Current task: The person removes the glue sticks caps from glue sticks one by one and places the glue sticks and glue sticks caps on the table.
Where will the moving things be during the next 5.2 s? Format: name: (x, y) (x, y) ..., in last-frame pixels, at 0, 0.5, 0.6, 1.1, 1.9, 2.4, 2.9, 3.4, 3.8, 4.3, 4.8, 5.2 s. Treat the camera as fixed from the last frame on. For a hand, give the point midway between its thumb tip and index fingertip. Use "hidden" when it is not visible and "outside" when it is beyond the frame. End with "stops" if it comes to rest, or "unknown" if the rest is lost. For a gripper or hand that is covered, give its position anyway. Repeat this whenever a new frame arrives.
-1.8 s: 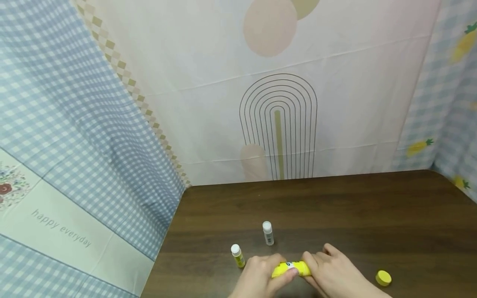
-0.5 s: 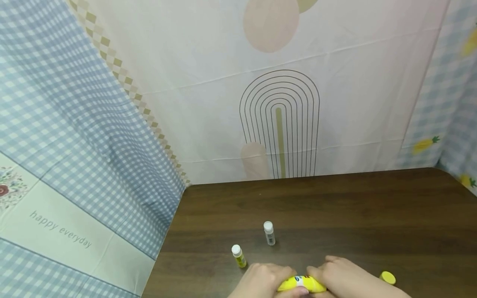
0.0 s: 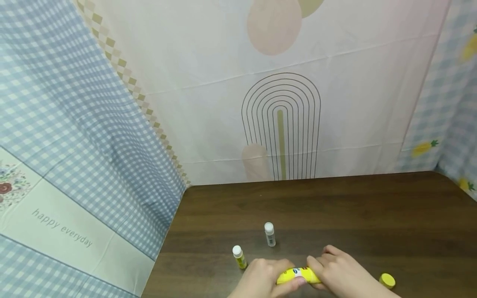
yellow glue stick: (294, 275) (291, 268) (291, 266) (301, 280) (296, 276) (294, 269) (294, 265) (293, 267) stops
yellow glue stick cap: (313, 276) (311, 268) (311, 266) (324, 284) (320, 281) (317, 271) (317, 267) (320, 269) (321, 274) stops
left hand: (301, 277) (299, 269) (299, 267) (308, 284) (302, 275) (300, 267) (302, 263) (303, 264) (303, 269) (300, 270) stops
right hand: (314, 278) (312, 265) (312, 264) outside (316, 285) (315, 273) (316, 270) (318, 272) (320, 284) (321, 284) (317, 279) (316, 278)

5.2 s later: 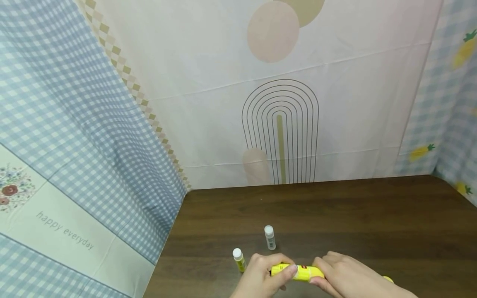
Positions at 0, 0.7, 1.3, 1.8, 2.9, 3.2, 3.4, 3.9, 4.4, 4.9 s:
yellow glue stick: (290, 271) (289, 269) (298, 271) (295, 266) (290, 260) (288, 258) (286, 254) stops
yellow glue stick cap: (317, 274) (315, 271) (324, 274) (319, 269) (315, 260) (315, 258) (312, 253) (310, 253) (313, 254) (313, 256)
left hand: (297, 268) (297, 264) (307, 272) (302, 267) (298, 259) (296, 258) (293, 255) stops
right hand: (315, 279) (314, 279) (318, 285) (318, 277) (313, 260) (306, 262) (308, 251) (308, 253) stops

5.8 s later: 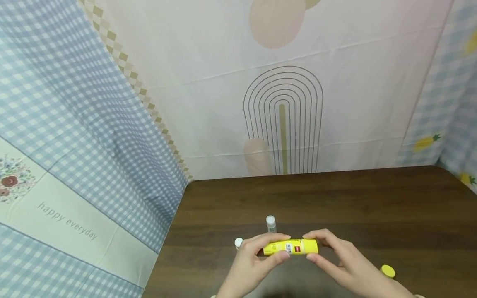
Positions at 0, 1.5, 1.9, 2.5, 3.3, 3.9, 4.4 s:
yellow glue stick cap: (310, 246) (315, 257) (315, 258) (308, 243) (312, 251) (309, 247) (308, 246)

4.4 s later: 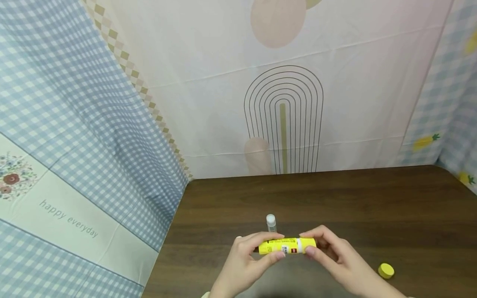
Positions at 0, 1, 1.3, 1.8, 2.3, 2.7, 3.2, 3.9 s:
yellow glue stick: (280, 246) (282, 248) (285, 247) (293, 248) stops
right hand: (307, 244) (310, 253) (310, 255) (306, 250) (307, 253) (307, 256) (307, 252) (307, 252)

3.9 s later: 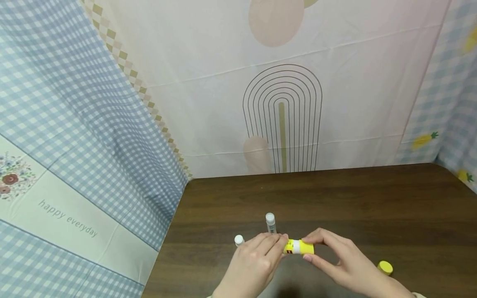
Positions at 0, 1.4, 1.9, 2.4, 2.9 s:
yellow glue stick: (291, 246) (290, 249) (290, 249) (280, 250) (266, 257)
yellow glue stick cap: (306, 247) (307, 249) (314, 246) (331, 240) (377, 239)
left hand: (289, 245) (287, 247) (287, 248) (282, 251) (273, 256)
right hand: (305, 250) (306, 252) (312, 249) (330, 244) (373, 244)

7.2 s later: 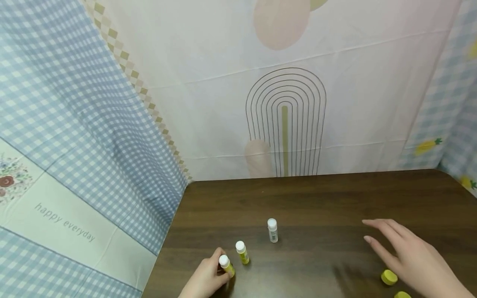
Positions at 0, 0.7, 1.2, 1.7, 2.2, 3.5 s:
white glue stick: (273, 231) (273, 231) (273, 232) (280, 226) (285, 213) (290, 227)
left hand: (232, 268) (219, 268) (215, 269) (215, 267) (247, 242) (286, 228)
right hand: (363, 231) (287, 215) (270, 225) (280, 219) (296, 209) (301, 224)

